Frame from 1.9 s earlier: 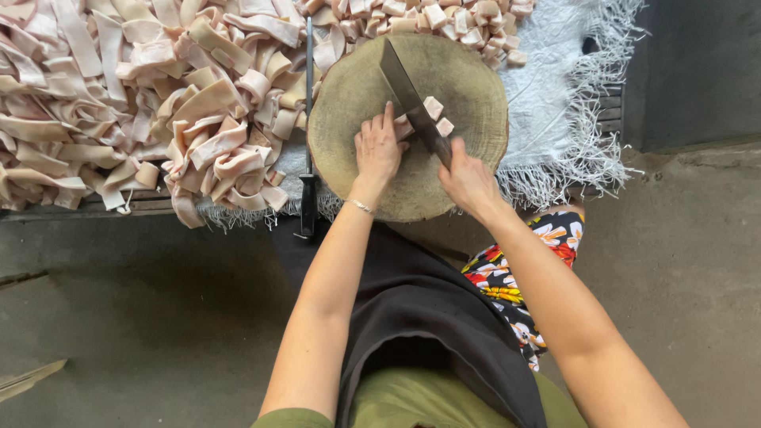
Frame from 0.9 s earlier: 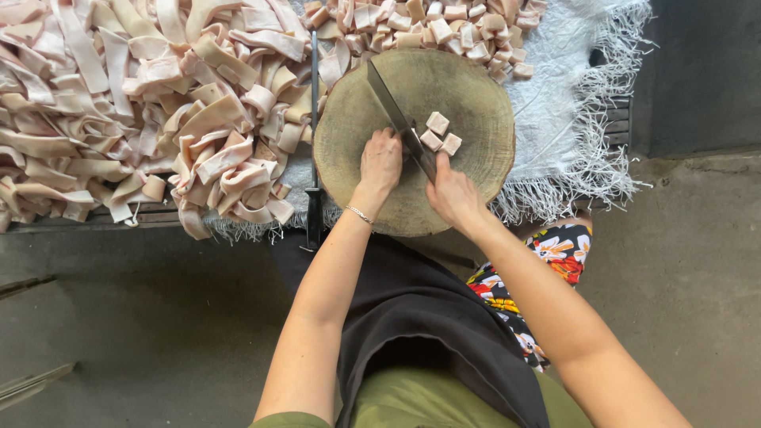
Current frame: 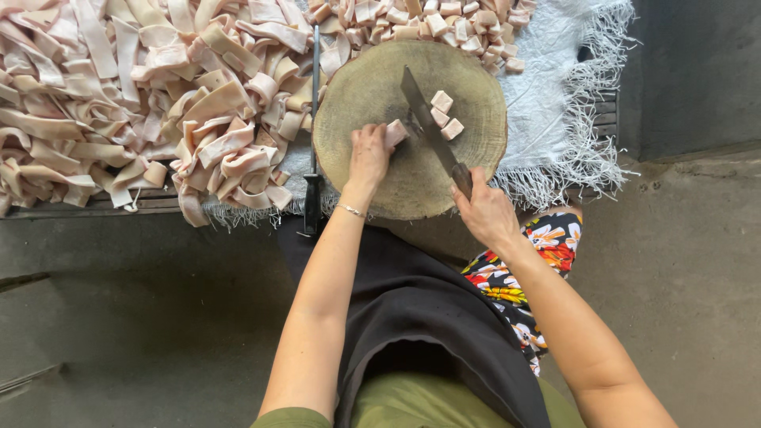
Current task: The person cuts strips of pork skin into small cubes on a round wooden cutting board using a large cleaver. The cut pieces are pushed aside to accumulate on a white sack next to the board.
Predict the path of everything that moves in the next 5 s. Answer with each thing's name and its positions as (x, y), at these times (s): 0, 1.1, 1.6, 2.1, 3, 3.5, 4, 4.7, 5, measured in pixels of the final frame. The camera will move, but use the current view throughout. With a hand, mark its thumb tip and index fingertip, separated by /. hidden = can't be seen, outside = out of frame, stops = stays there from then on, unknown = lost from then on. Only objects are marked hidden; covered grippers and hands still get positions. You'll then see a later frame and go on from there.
large cleaver: (434, 132) (386, 93) (405, 148) (403, 149) (445, 85) (412, 137) (453, 116) (447, 120) (440, 124)
pork skin strip: hidden hidden hidden hidden hidden hidden (219, 109) (382, 138) (388, 133)
bunch of pork skin cubes: (445, 115) (445, 115) (445, 115) (445, 115) (420, 120) (441, 114) (467, 111) (452, 96) (452, 96)
left hand: (390, 150)/(385, 122) (402, 147)/(397, 128) (390, 153)/(381, 138) (382, 135)/(379, 135) (401, 134)/(402, 106) (260, 160)/(253, 137) (233, 115)/(223, 112) (405, 142)/(401, 112) (411, 135)/(406, 119)
right hand: (454, 188)/(470, 177) (417, 148)/(430, 133) (437, 201)/(450, 184) (437, 200)/(447, 179) (450, 153)/(463, 149) (440, 193)/(453, 180) (463, 173)/(480, 165) (462, 181)/(477, 166) (458, 186)/(471, 170)

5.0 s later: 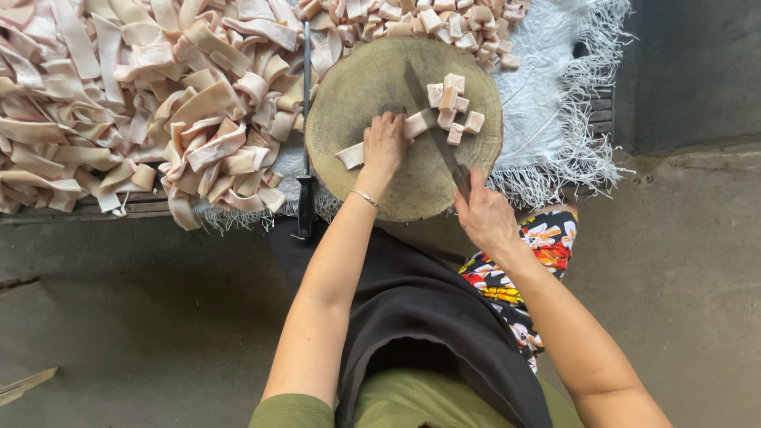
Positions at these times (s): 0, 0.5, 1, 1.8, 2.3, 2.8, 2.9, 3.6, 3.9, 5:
large cleaver: (436, 131) (430, 146) (405, 98) (420, 155) (386, 99) (419, 142) (420, 154) (379, 99) (413, 118) (382, 125)
left hand: (408, 141)/(402, 124) (404, 134)/(406, 133) (411, 149)/(404, 120) (393, 134)/(395, 131) (395, 153)/(388, 123) (387, 146)/(387, 126) (386, 139)/(390, 124) (392, 148)/(394, 126) (379, 155)/(371, 125) (379, 144)/(381, 138)
right hand: (456, 193)/(469, 176) (455, 205)/(469, 186) (432, 155)/(452, 119) (448, 209)/(459, 191) (418, 157)/(432, 141) (444, 196)/(458, 180) (447, 206)/(460, 190) (412, 158)/(423, 136) (439, 172)/(452, 154) (424, 183)/(430, 154)

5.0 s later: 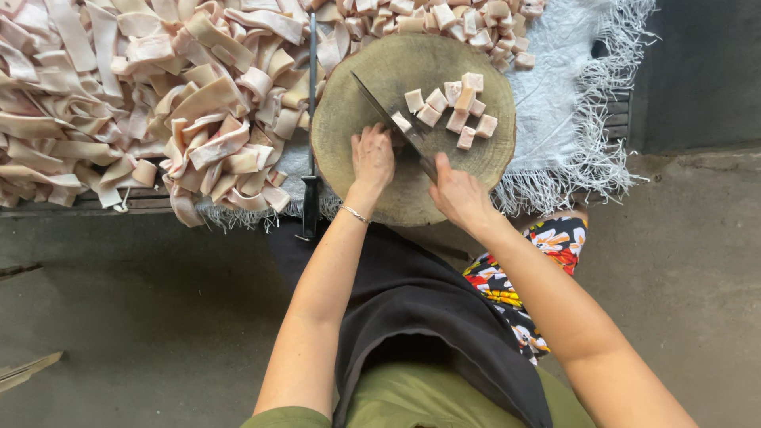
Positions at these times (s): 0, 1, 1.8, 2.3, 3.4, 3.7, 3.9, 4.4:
large cleaver: (394, 124) (422, 168) (393, 103) (432, 117) (457, 122) (445, 132) (450, 137) (442, 170)
pork skin strip: hidden hidden hidden hidden (293, 112) (404, 139) (404, 141) (410, 136)
bunch of pork skin cubes: (455, 107) (455, 107) (455, 107) (442, 104) (480, 102) (457, 101) stops
left hand: (389, 143)/(391, 136) (387, 137)/(390, 125) (395, 139)/(394, 124) (350, 100)/(351, 81) (294, 115)/(291, 113) (394, 142)/(392, 131) (387, 143)/(384, 131) (407, 134)/(409, 130)
right hand: (435, 186)/(442, 156) (451, 222)/(465, 205) (425, 164)/(438, 145) (454, 190)/(470, 172) (471, 185)/(489, 171) (465, 196)/(478, 179) (467, 199)/(482, 179) (462, 225)/(479, 208)

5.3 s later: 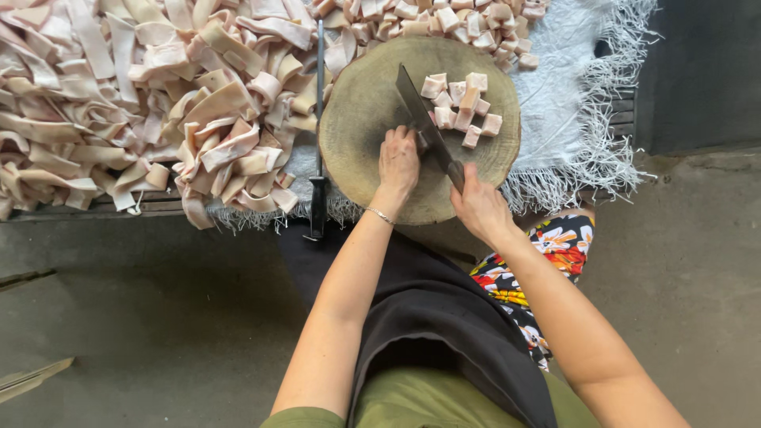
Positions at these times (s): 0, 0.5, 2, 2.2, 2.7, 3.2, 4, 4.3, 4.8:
large cleaver: (426, 126) (429, 110) (411, 137) (424, 130) (424, 163) (401, 141) (403, 127) (398, 152) (449, 119)
pork skin strip: (416, 140) (403, 150) (398, 143) (396, 141) (397, 141) (394, 139) hidden hidden hidden
bunch of pork skin cubes: (460, 106) (460, 106) (460, 106) (460, 106) (460, 106) (460, 106) (460, 106) (441, 115) (463, 104)
left hand: (413, 144)/(415, 136) (401, 166)/(393, 135) (396, 150)/(396, 138) (396, 162)/(388, 125) (395, 149)/(390, 132) (388, 147)/(392, 138) (307, 174)/(303, 150) (282, 210)/(279, 189) (244, 165)/(240, 168)
right hand: (453, 189)/(467, 169) (451, 171)/(465, 150) (444, 193)/(457, 176) (451, 188)/(465, 172) (454, 216)/(467, 198) (437, 197)/(448, 176) (436, 193)/(448, 172) (431, 206)/(443, 188) (468, 180)/(485, 165)

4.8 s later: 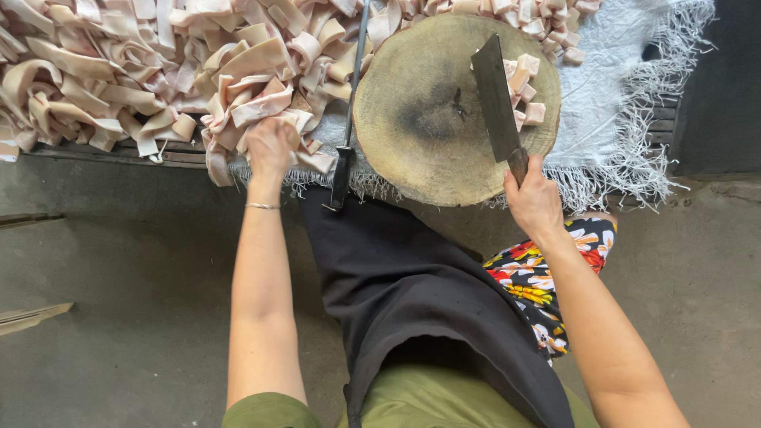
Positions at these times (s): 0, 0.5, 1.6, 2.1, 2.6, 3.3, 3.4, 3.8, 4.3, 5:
large cleaver: (498, 108) (503, 108) (478, 148) (458, 90) (470, 121) (449, 103) (445, 89) (471, 93) (459, 146) (432, 76)
pork skin strip: (283, 137) (452, 94) (452, 120) (452, 125) (441, 116) (445, 119) (442, 119) (430, 121) stops
left hand: (286, 125)/(281, 128) (433, 110)/(448, 107) (447, 124)/(452, 116) (453, 133)/(456, 125) (437, 131)/(437, 112) (435, 125)/(442, 116) (439, 130)/(443, 121) (424, 142)/(411, 107) (422, 117)/(424, 115) (433, 127)/(431, 115)
right hand: (507, 171)/(526, 160) (508, 175)/(530, 164) (495, 207)/(511, 191) (479, 155)/(495, 137) (488, 181)/(504, 168) (474, 166)/(488, 147) (469, 156)/(485, 135) (483, 161)/(502, 148) (480, 205)/(495, 188) (454, 140)/(469, 127)

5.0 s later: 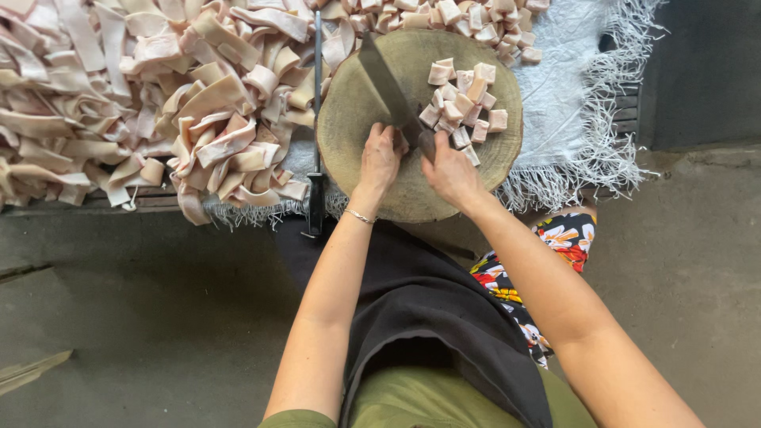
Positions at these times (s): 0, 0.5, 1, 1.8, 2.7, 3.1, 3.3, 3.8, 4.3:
large cleaver: (394, 95) (403, 128) (450, 124) (464, 121) (438, 147) (438, 151) (429, 127) (434, 110) (431, 161)
pork skin strip: hidden hidden (230, 144) (272, 121) (387, 146) (391, 148) (394, 151) (387, 145) (383, 144)
bunch of pork skin cubes: (464, 103) (464, 103) (469, 93) (486, 94) (466, 105) stops
left hand: (402, 145)/(399, 132) (270, 165)/(259, 150) (238, 150)/(236, 141) (266, 106)/(260, 95) (412, 144)/(409, 121) (411, 133)/(414, 126) (412, 138)/(417, 130) (403, 149)/(395, 123) (400, 131)/(400, 129)
right hand: (425, 158)/(439, 141) (439, 196)/(454, 175) (469, 186)/(487, 170) (480, 192)/(496, 180) (460, 209)/(473, 192) (459, 209)/(476, 194) (451, 187)/(468, 166) (453, 169)/(469, 148) (453, 215)/(467, 198)

